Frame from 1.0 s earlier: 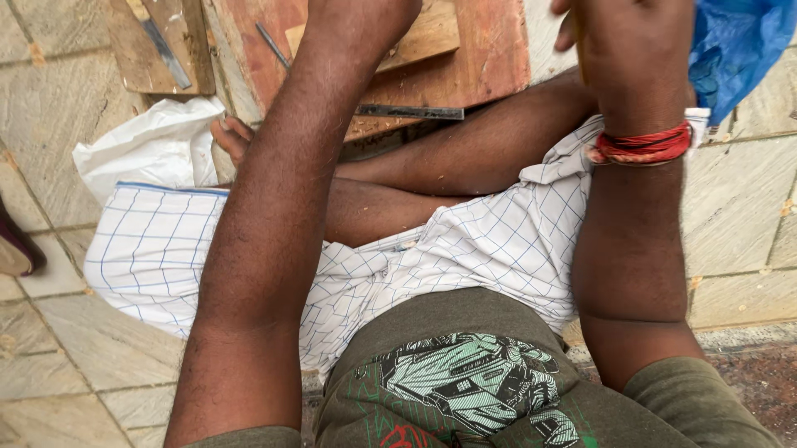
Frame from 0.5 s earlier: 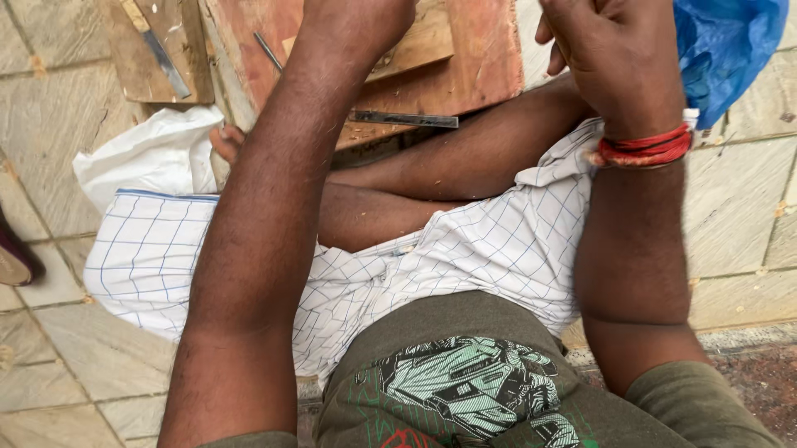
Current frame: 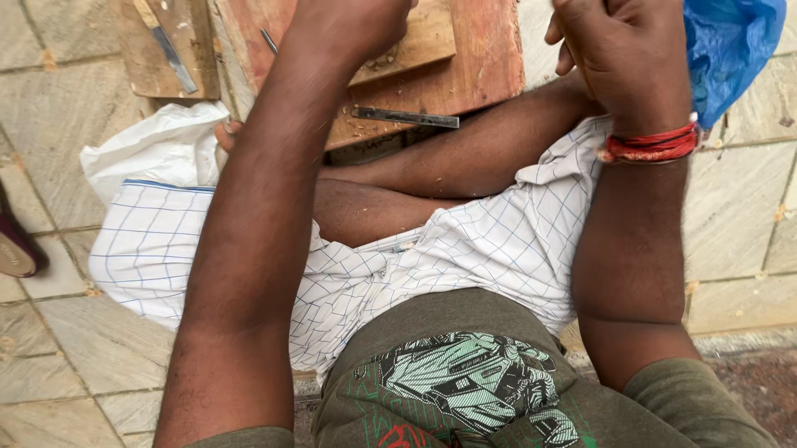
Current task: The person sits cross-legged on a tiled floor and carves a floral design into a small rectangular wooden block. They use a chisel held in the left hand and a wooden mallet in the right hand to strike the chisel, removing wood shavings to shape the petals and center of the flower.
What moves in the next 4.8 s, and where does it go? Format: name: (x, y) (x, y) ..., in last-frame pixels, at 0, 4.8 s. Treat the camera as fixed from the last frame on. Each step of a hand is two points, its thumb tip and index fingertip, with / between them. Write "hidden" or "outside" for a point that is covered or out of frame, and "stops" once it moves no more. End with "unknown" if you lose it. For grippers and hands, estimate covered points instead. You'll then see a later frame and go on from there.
right hand: outside/(563, 23) outside/(557, 4)

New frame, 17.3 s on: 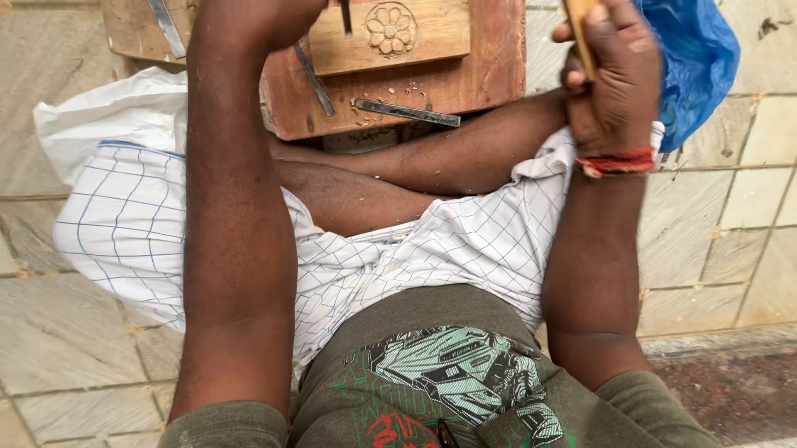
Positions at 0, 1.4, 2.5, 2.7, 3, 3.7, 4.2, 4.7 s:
flat wooden mallet stick: (580, 27) (409, 55) (301, 65) (255, 138) (268, 133) (282, 157) (283, 100) (281, 52)
narrow-tipped steel chisel: hidden (371, 105) (385, 75) (381, 91) (377, 90) (379, 88) (367, 72) (360, 19)
right hand: (597, 1)/outside (448, 138)/(439, 104) (405, 177)/(392, 149) (412, 187)/(392, 164) (411, 184)/(397, 153) (414, 203)/(392, 178) (409, 190)/(386, 168) (421, 176)/(424, 141)

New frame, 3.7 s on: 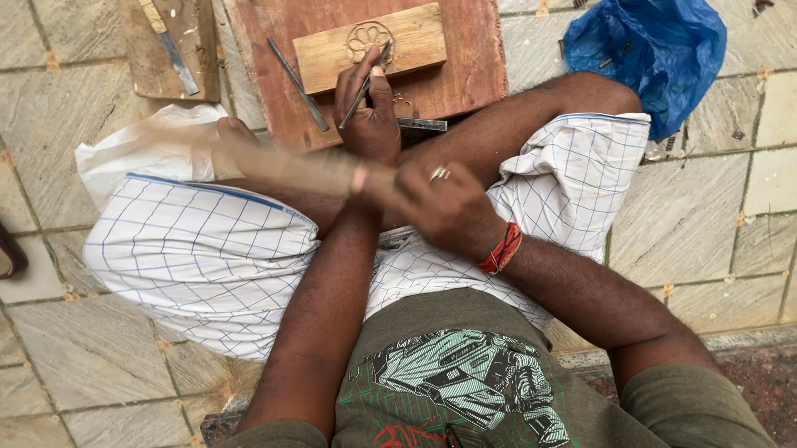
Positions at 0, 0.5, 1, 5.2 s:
flat wooden mallet stick: (268, 162) (262, 111) (256, 69) hidden
narrow-tipped steel chisel: (362, 91) (351, 78) (336, 30) hidden
left hand: (377, 75)/(374, 52) (368, 68)/(370, 48) (353, 35)/(345, 18) unknown
right hand: (397, 196)/(371, 173) (390, 184)/(359, 164) (401, 170)/(393, 136) outside/(586, 10)

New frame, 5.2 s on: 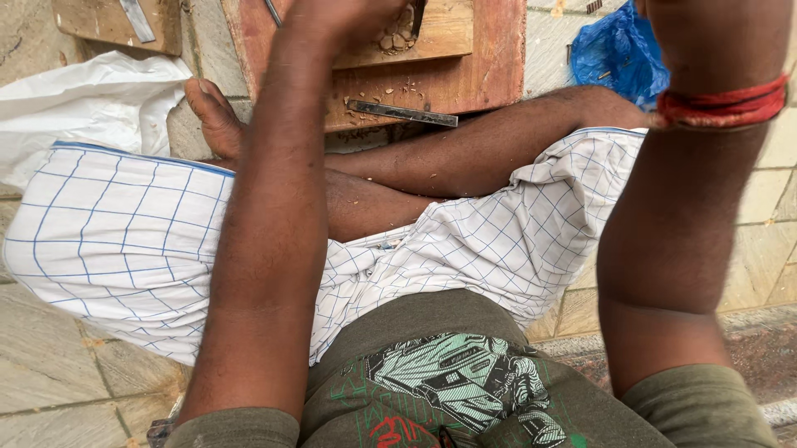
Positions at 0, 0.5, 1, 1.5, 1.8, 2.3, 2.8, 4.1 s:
flat wooden mallet stick: hidden (567, 5) outside outside (491, 3) (501, 22) (543, 29) (502, 20)
narrow-tipped steel chisel: hidden (258, 22) (279, 36) (295, 47) stops
steel chisel with flared tip: (273, 12) (273, 12) (273, 12) (294, 72) outside outside outside (413, 6)
right hand: outside/(636, 29) outside (523, 18)/outside (488, 48)/(516, 19) (483, 50)/(510, 18) (488, 41)/(503, 23) (516, 7)/(510, 34) (501, 46)/(511, 13)

